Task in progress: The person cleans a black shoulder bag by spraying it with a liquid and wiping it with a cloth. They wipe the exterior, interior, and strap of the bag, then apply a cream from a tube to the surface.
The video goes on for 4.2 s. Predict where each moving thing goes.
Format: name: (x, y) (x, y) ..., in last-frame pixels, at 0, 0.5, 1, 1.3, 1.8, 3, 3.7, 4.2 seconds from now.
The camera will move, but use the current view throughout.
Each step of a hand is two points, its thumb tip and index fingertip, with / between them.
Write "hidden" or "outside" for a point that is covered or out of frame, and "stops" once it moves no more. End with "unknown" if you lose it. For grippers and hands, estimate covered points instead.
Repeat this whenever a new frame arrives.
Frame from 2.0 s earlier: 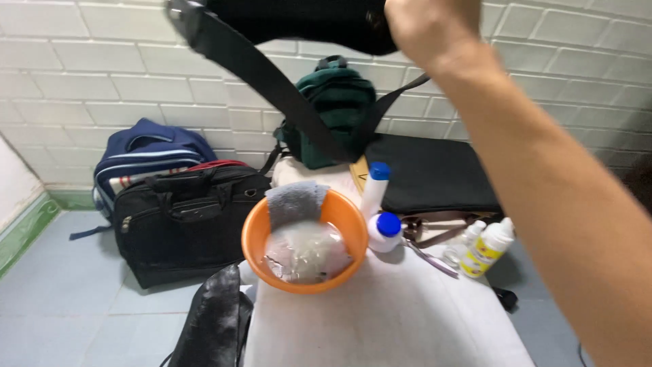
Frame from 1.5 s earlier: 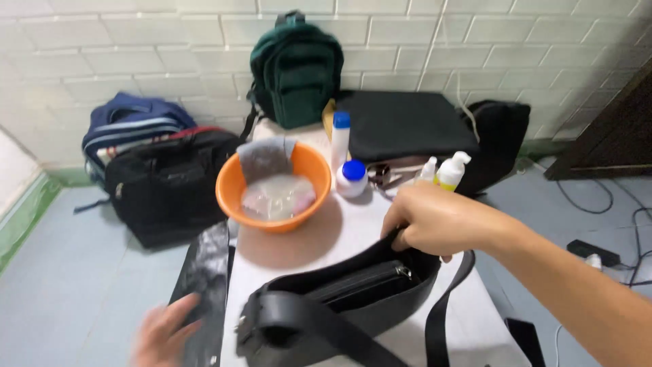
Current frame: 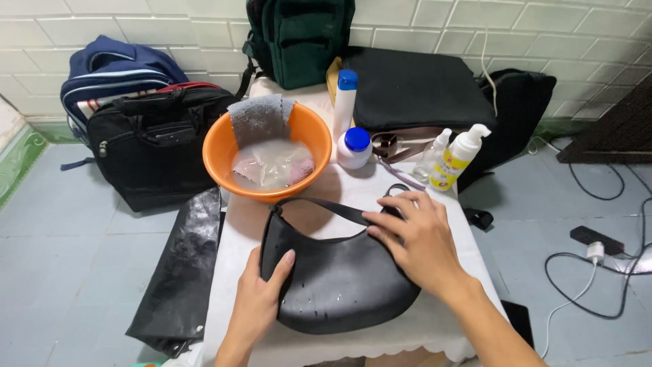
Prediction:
black leather shoulder bag: (341, 283) (347, 288) (341, 280) (327, 274) (334, 271) (327, 262) stops
small clear spray bottle: (431, 158) (431, 158) (431, 158) (431, 158) (417, 141) (375, 295) (383, 289) (428, 276)
left hand: (290, 259)/(281, 253) (288, 287)/(268, 248) (281, 289)/(256, 252) (271, 273)/(241, 240) (276, 271)/(252, 244) (274, 258)/(254, 235) (267, 257)/(253, 233) (244, 260)/(253, 235)
right hand: (369, 230)/(366, 215) (427, 153)/(416, 126) (449, 208)/(428, 184) (444, 131)/(452, 94) (414, 132)/(423, 117) (361, 294)/(354, 225) (363, 302)/(363, 235) (408, 289)/(420, 223)

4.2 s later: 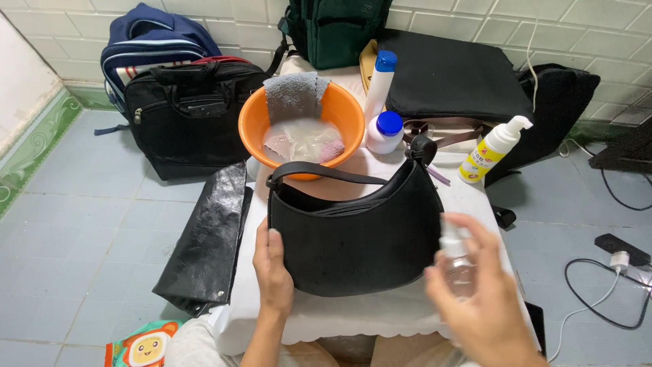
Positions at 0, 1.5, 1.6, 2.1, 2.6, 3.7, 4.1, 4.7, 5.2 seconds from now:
black leather shoulder bag: (351, 248) (423, 283) (423, 283) (414, 276) (424, 277) (414, 303) (399, 299) (376, 268) (379, 266)
small clear spray bottle: (457, 267) (524, 309) (524, 326) (461, 226) (539, 205) (472, 185) stops
white wiping cloth: (305, 140) (305, 140) (305, 140) (305, 140) (305, 140) (305, 140) (305, 140) (297, 136) (294, 125)
left hand: (274, 235)/(281, 213) (375, 262)/(365, 239) (361, 230)/(345, 204) (361, 216)/(367, 205) (376, 228)/(369, 195) (382, 216)/(374, 203) (393, 224)/(391, 191) (361, 242)/(345, 212) (363, 243)/(346, 214)
right hand: (436, 278)/(454, 214) (491, 318)/(497, 255) (494, 331)/(500, 275) (446, 247)/(442, 193) (518, 198)/(546, 148) (481, 226)/(514, 198) (421, 277)/(416, 243) (299, 145)/(310, 125) (293, 83)/(291, 102)

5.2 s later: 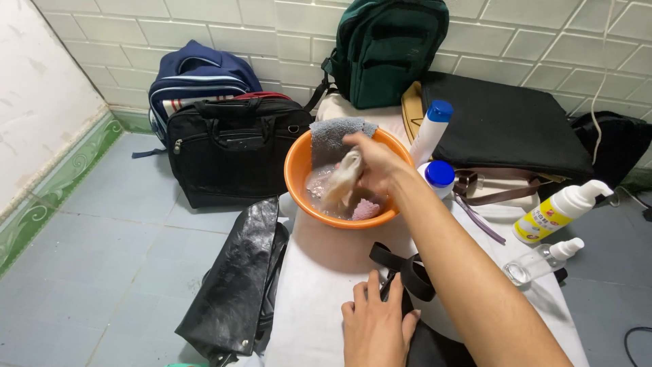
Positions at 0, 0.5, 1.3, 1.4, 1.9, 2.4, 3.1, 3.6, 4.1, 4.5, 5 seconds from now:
black leather shoulder bag: (433, 347) (448, 353) (442, 353) (443, 352) (444, 352) (445, 357) (459, 361) (454, 360) (450, 357) (445, 354) (453, 361)
white wiping cloth: (343, 178) (365, 185) (352, 176) (355, 176) (367, 181) (368, 186) (377, 186) (358, 181) (355, 188) (347, 186) (345, 191)
right hand: (349, 138)/(341, 154) (382, 196)/(383, 193) (336, 159)/(343, 170) (341, 140)/(345, 156) (351, 142)/(355, 173) (352, 155)/(345, 163) (359, 180)/(372, 183) (327, 149)/(355, 176) (333, 160)/(354, 187) (333, 167)/(329, 160) (311, 171)/(332, 198)

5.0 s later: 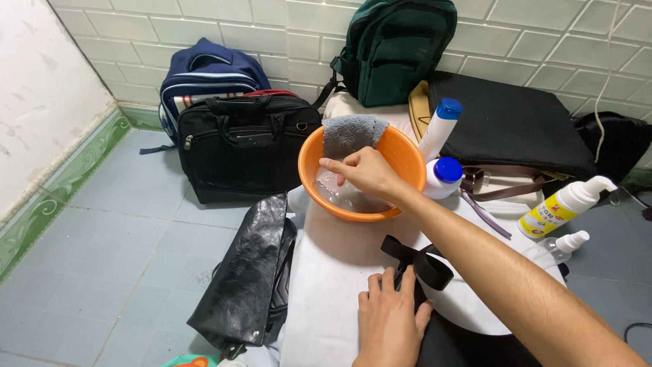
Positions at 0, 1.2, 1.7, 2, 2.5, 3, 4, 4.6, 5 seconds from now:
black leather shoulder bag: (464, 345) (480, 341) (480, 341) (480, 341) (480, 341) (480, 341) (480, 341) outside outside
white wiping cloth: (357, 183) hidden hidden hidden hidden (377, 169) (488, 342) (435, 324) (426, 340)
left hand: (426, 306)/(407, 273) (336, 112)/(326, 120) (367, 114)/(352, 94) (361, 127)/(354, 108) (360, 142)/(355, 126) (394, 172)/(377, 145) (480, 334)/(463, 283) (392, 350)/(387, 313) (384, 340)/(383, 309)
right hand: (324, 163)/(344, 190) (350, 147)/(336, 137) (378, 125)/(384, 144) (368, 136)/(368, 162) (370, 124)/(367, 147) (404, 177)/(391, 160) (489, 349)/(469, 313) (434, 345)/(436, 339) (436, 355)/(430, 336)

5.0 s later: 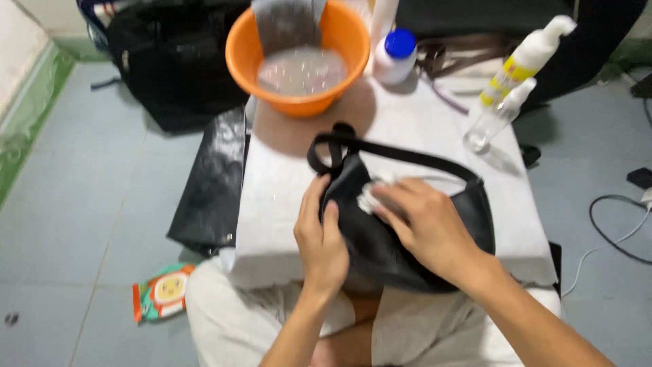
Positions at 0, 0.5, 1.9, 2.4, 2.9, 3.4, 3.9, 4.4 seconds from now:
black leather shoulder bag: (397, 245) (429, 232) (409, 231) (403, 234) (443, 242) (424, 236) (420, 235) (420, 238)
white wiping cloth: (371, 199) (343, 191) (417, 192) (418, 206) (471, 194) (450, 215) (461, 245) (481, 219)
left hand: (330, 204)/(328, 177) (330, 208)/(337, 182) (388, 176)/(380, 178) (385, 179)/(375, 179) (437, 206)/(423, 154) (430, 221)/(430, 192) (402, 201)/(405, 188) (398, 201)/(398, 190)
right hand: (381, 210)/(375, 195) (347, 208)/(338, 194) (420, 201)/(417, 200) (422, 217)/(423, 214) (498, 213)/(483, 173) (458, 223)/(456, 208) (475, 260)/(448, 216) (473, 244)/(470, 200)

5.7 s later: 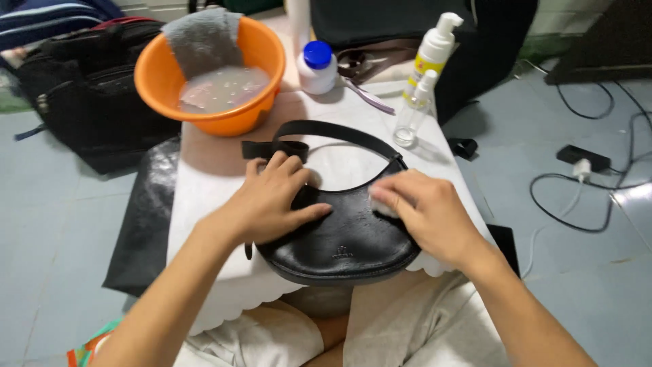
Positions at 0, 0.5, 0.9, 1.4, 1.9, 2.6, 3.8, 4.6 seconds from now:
black leather shoulder bag: (341, 234) (304, 224) (319, 215) (322, 211) (309, 223) (327, 209) (326, 215) (318, 224)
white wiping cloth: (384, 204) (325, 176) (254, 237) (221, 203) (327, 188) (277, 189) (275, 198) (331, 236)
left hand: (324, 206)/(310, 189) (270, 168)/(256, 171) (246, 164)/(244, 173) (200, 157)/(234, 161) (237, 161)/(251, 172) (241, 166)/(258, 177) stops
right hand: (379, 194)/(372, 195) (335, 204)/(316, 183) (251, 300)/(259, 240) (211, 251)/(219, 209) (300, 225)/(331, 179) (257, 260)/(272, 198) (253, 278)/(268, 214) (371, 273)/(335, 248)

